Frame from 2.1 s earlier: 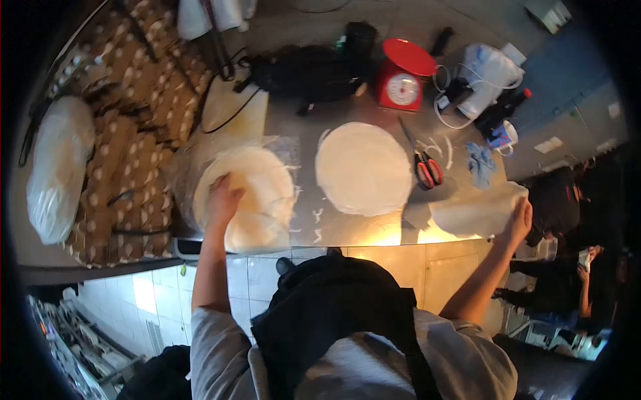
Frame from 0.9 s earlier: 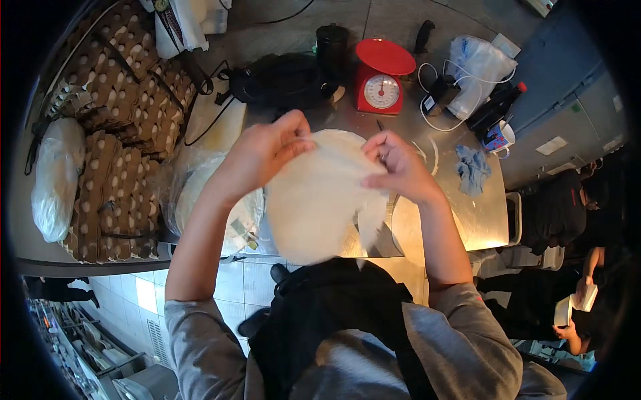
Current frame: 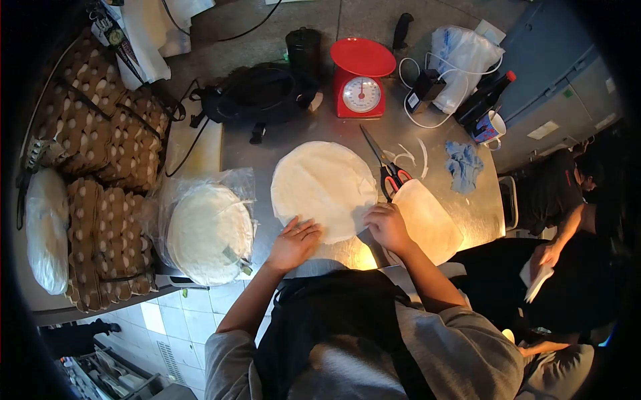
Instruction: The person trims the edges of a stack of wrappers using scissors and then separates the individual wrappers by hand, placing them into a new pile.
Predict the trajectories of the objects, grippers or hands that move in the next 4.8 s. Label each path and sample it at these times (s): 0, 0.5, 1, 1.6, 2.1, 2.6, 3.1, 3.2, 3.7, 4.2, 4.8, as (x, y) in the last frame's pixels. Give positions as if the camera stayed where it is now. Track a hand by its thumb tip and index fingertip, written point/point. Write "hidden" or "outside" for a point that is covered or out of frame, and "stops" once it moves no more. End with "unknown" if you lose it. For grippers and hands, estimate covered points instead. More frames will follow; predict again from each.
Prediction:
thin round wrapper: (426, 222) (426, 222) (426, 222) (426, 222) (435, 219) (156, 283) (170, 270) (171, 270) (163, 270) (166, 267) (161, 269)
left hand: (313, 243)/(319, 233) (359, 223)/(365, 202) (358, 223)/(367, 201) (319, 168)/(318, 148) (307, 160)/(301, 145) (230, 252)/(243, 237) (205, 289)/(206, 287) (205, 288)/(208, 286) (204, 284)/(208, 282) (206, 283)/(207, 282) (200, 277)/(195, 269)
right hand: (373, 224)/(367, 222) (375, 184)/(377, 182) (424, 165)/(428, 167) (441, 191)/(443, 189) (443, 233)/(452, 229) (286, 242)/(290, 219) (212, 292)/(205, 285) (210, 295)/(204, 289) (209, 287)/(206, 282) (208, 267)/(207, 267) (197, 273)/(191, 266)

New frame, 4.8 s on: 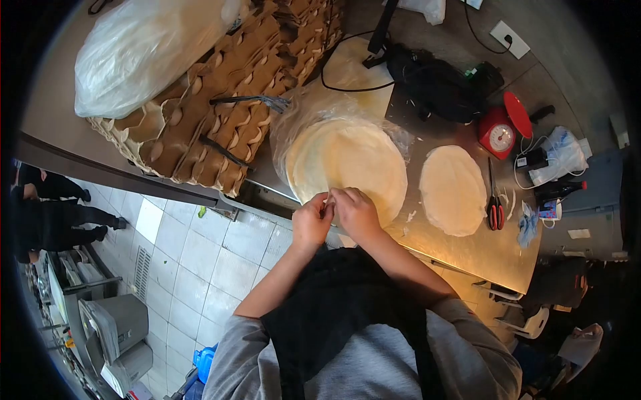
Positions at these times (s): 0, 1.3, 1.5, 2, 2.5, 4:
thin round wrapper: (350, 175) (350, 187) (348, 187) (350, 189) (345, 192) (351, 197)
left hand: (330, 206)/(327, 195) (325, 201)/(319, 193) (325, 186)/(319, 178) (346, 186)/(343, 178) (340, 168)/(336, 166) (335, 185)/(334, 176)
right hand: (338, 201)/(336, 190) (359, 182)/(361, 182) (352, 188)/(354, 185) (357, 171)/(358, 170) (352, 174)/(354, 176) (362, 180)/(363, 176)

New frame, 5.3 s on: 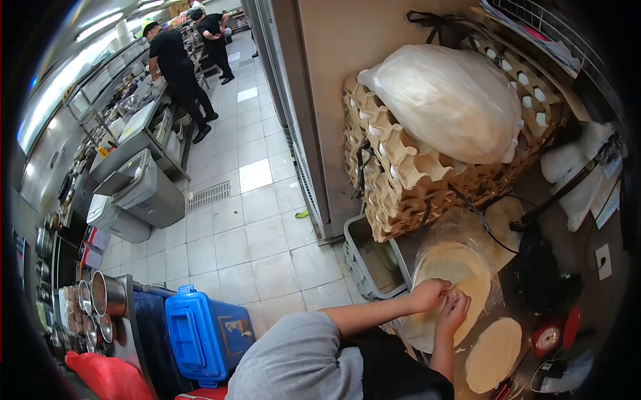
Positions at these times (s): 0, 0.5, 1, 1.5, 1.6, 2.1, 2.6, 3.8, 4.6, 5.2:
thin round wrapper: (436, 310) (446, 305) (447, 307) (447, 305) (448, 304) (447, 304) (446, 300) (448, 299) (453, 306) (470, 329)
left hand: (443, 295)/(449, 290) (445, 298)/(455, 290) (443, 295)/(456, 288) (448, 294)/(456, 288) (450, 294)/(455, 289) (453, 290)/(455, 288) (447, 287)/(449, 286) (444, 281)/(448, 275) (421, 323)/(423, 325) (471, 343)/(479, 336)
right hand: (451, 296)/(456, 291) (456, 298)/(459, 295) (454, 297)/(457, 294) (452, 297)/(456, 294) (455, 296)/(460, 290) (454, 296)/(458, 293) (457, 294)/(462, 293) (464, 290)/(466, 287) (458, 349)/(462, 346) (469, 349)/(466, 346)

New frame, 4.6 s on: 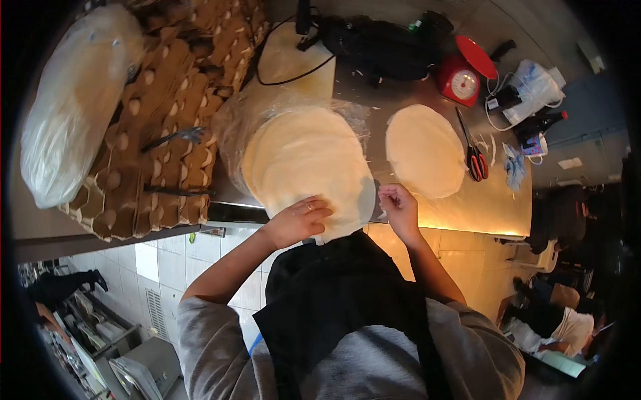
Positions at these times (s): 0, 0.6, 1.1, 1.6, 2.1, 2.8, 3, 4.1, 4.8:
thin round wrapper: (320, 180) (356, 189) (372, 193) (334, 194) stops
left hand: (314, 230)/(319, 228) (374, 200)/(374, 185) (385, 194)/(380, 186) (297, 215)/(296, 219) (290, 197)/(286, 197) (292, 187)/(288, 182) (296, 182)/(290, 176) (311, 175)/(303, 173) (299, 168)/(296, 166)
right hand: (381, 197)/(381, 190) (381, 204)/(377, 202) (406, 184)/(402, 184) (303, 201)/(301, 195) (317, 199)/(313, 191) (330, 194)/(328, 185) (331, 196)/(329, 188) (334, 197)/(332, 185) (330, 188)/(335, 183)

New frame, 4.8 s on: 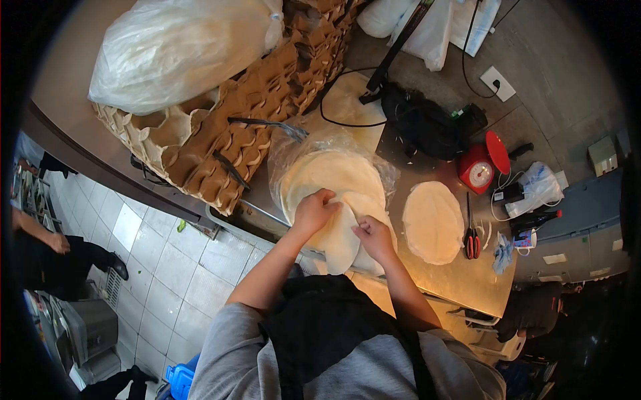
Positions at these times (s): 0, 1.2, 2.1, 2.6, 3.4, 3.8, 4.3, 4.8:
thin round wrapper: (353, 230) (352, 225) (363, 236) (392, 246) (476, 298) (488, 298) (495, 290) (496, 288)
thin round wrapper: hidden (322, 222) (337, 222) (343, 222) (353, 220) (346, 213) (438, 235) (437, 216)
left hand: (334, 201)/(331, 198) (338, 213)/(332, 187) (369, 224)/(368, 196) unknown
right hand: (353, 227)/(358, 224) (366, 204)/(371, 206) (391, 216)/(392, 218) (430, 251)/(431, 254) (512, 297)/(507, 301) (521, 288)/(517, 291) stops

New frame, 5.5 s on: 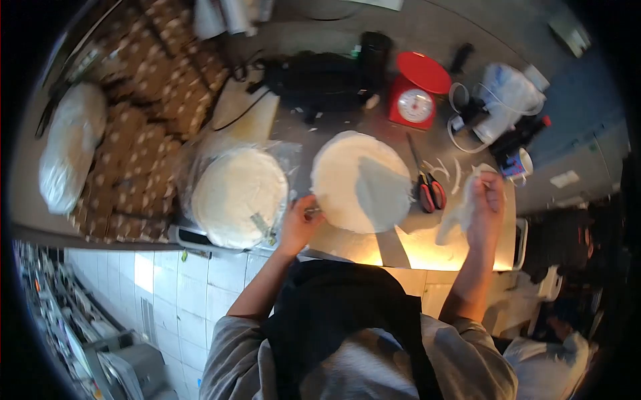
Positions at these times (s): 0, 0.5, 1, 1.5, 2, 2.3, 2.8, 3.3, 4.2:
thin round wrapper: (463, 208) (216, 196) (219, 215) (221, 204) (224, 204) (225, 204) (218, 208) (222, 209) (217, 211)
left hand: (325, 217)/(314, 196) (189, 232)/(208, 212) (222, 247)/(227, 249) (220, 245)/(225, 244) (224, 244)/(226, 244) (226, 245)/(226, 248) (218, 241)/(219, 245) (217, 239)/(217, 242) (209, 235)/(209, 237)
right hand: (477, 180)/(478, 180) (275, 194)/(280, 175) (238, 258)/(232, 250) (229, 251)/(226, 244) (226, 244)/(226, 241) (226, 235)/(227, 235) (212, 239)/(212, 236) (213, 239)/(213, 238) (207, 231)/(207, 228)

